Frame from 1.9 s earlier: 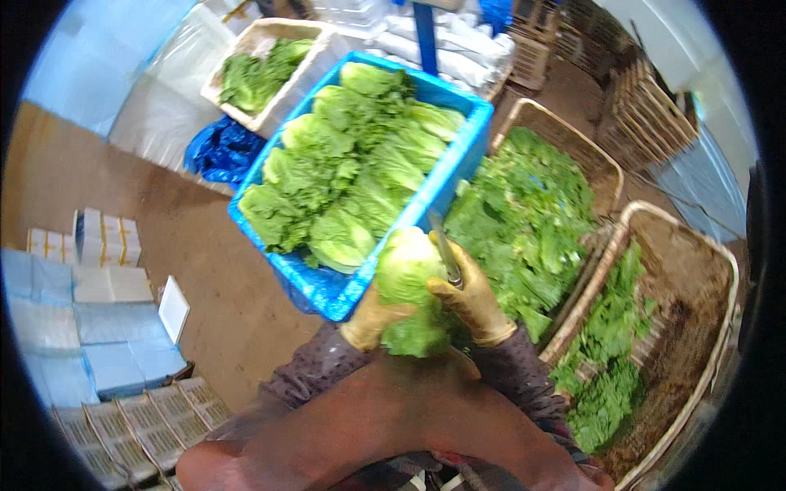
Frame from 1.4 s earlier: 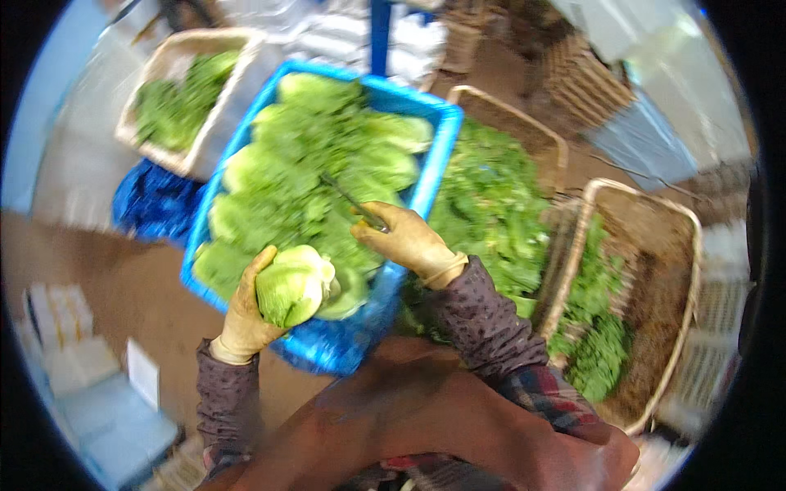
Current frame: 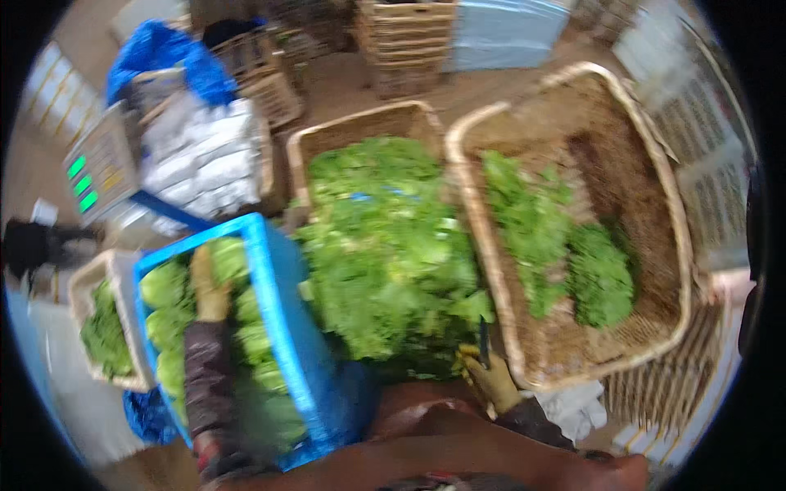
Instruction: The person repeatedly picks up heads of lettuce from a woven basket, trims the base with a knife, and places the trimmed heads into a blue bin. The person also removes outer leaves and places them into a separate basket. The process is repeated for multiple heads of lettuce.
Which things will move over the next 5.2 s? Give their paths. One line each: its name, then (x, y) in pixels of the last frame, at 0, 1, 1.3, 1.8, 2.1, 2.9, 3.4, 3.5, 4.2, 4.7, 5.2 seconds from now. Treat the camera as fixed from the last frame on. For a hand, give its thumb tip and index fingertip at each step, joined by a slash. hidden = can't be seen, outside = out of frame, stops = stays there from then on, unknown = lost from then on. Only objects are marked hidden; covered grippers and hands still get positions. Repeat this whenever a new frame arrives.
knife: (484, 342) (561, 245) (425, 345) (448, 330) (460, 322) (497, 231) (294, 251) (264, 272) (604, 217) (578, 196) (487, 269)
head of lettuce: (228, 261) (210, 282) stops
head of lettuce: (540, 239) (520, 272) (413, 359) (366, 383) (439, 407) (434, 365) (251, 353) (220, 341) (220, 332) stops
head of lettuce: (598, 261) (598, 261) (598, 261) (598, 261) (598, 261) (598, 261) (598, 261) (598, 261) (581, 247) (555, 252) (440, 244)
left hand: (230, 278)/(209, 248) (502, 321)/(477, 238) (417, 383)/(385, 323) (370, 395)/(339, 348) (367, 384)/(390, 361) (412, 341)/(443, 332) (148, 390)/(150, 363) (144, 385)/(129, 368) (371, 287)/(345, 262) (558, 233)/(537, 191) (469, 272)/(424, 231)
right hand: (472, 355)/(470, 344) (545, 275)/(561, 230) (470, 342)/(462, 334) (443, 333)/(450, 293) (461, 365)/(437, 352) (489, 268)/(489, 237) (281, 293)/(288, 272) (255, 301)/(263, 274) (590, 228)/(603, 218) (575, 212)/(575, 195) (505, 248)/(499, 223)

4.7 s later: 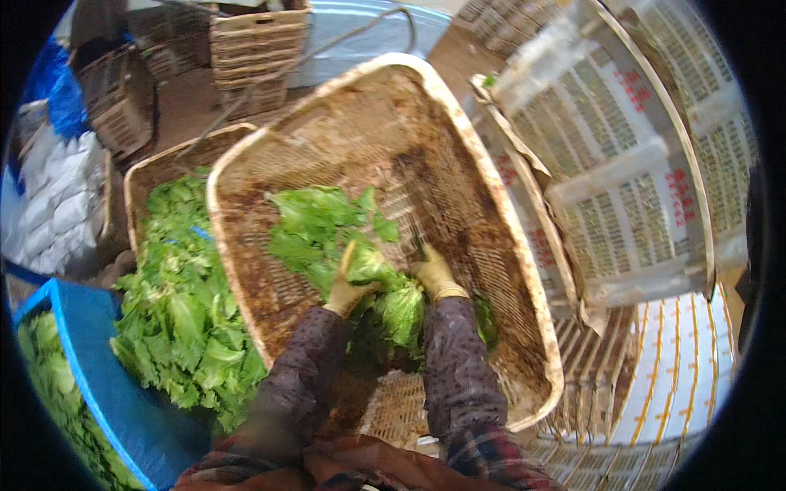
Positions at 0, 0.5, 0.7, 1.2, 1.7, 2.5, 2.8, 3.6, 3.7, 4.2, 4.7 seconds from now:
knife: (418, 242) (244, 350) (148, 401) (209, 402) (277, 393) (173, 398) (125, 410) (90, 398) (100, 394) hidden hidden
head of lettuce: (391, 304) (199, 314) (172, 406) (167, 423) (250, 447) (167, 445) (169, 468) (96, 420) (96, 411) (99, 408) (94, 400)
left hand: (386, 287)/(358, 237) (205, 359)/(170, 305) (175, 445)/(125, 390) (144, 444)/(131, 400) (191, 439)/(201, 387) (120, 447)/(130, 410) (111, 448)/(135, 430) unknown
right hand: (411, 262)/(414, 239) (204, 354)/(197, 322) (174, 384)/(177, 373) (160, 423)/(168, 394) (257, 427)/(247, 407) (176, 421)/(165, 390) (141, 439)/(132, 402) (96, 426)/(94, 406) (101, 417)/(98, 400) unknown

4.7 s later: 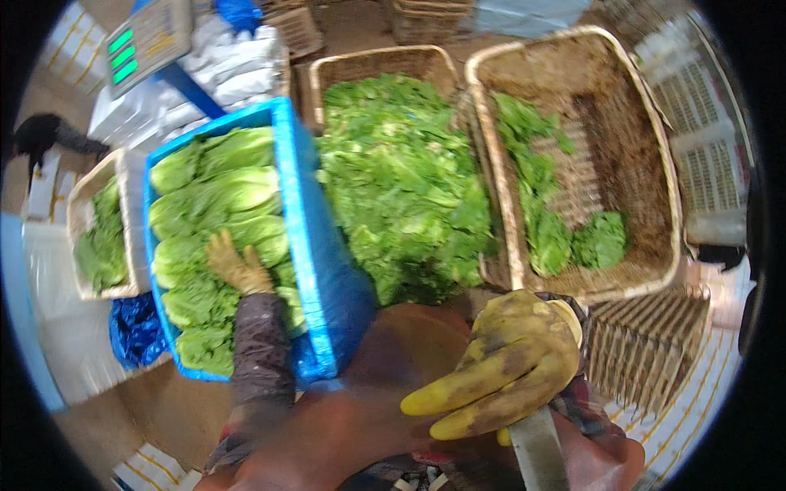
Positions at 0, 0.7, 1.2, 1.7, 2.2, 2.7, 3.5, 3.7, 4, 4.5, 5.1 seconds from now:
knife: (538, 449) (553, 195) (581, 203) (442, 197) (505, 219) (501, 146) (403, 286) (588, 191) (577, 189) (552, 184) (499, 177)
head of lettuce: (548, 242) (540, 236) (424, 193) (392, 263) (482, 294) (420, 268) (263, 294) hidden hidden hidden (256, 296)
head of lettuce: (599, 241) (599, 241) (599, 241) (599, 241) (599, 241) (599, 241) (599, 241) (599, 241) (577, 219) (557, 177) (405, 260)
left hand: (251, 244)/(224, 232) (451, 216)/(441, 185) (445, 227)/(399, 159) (397, 288)/(353, 210) (411, 219)/(393, 198) (377, 256)/(413, 234) (255, 285)/(245, 267) (299, 275)/(267, 254) (559, 219)/(561, 171) (548, 176)/(535, 151) (408, 283)/(377, 202)
right hand: (484, 412)/(446, 410) (553, 222)/(559, 214) (549, 199)/(553, 184) (448, 222)/(453, 199) (505, 245)/(482, 238) (496, 169)/(492, 139) (429, 301)/(413, 278) (582, 217)/(584, 205) (591, 188)/(597, 188) (574, 166)/(575, 164) (477, 196)/(475, 168)

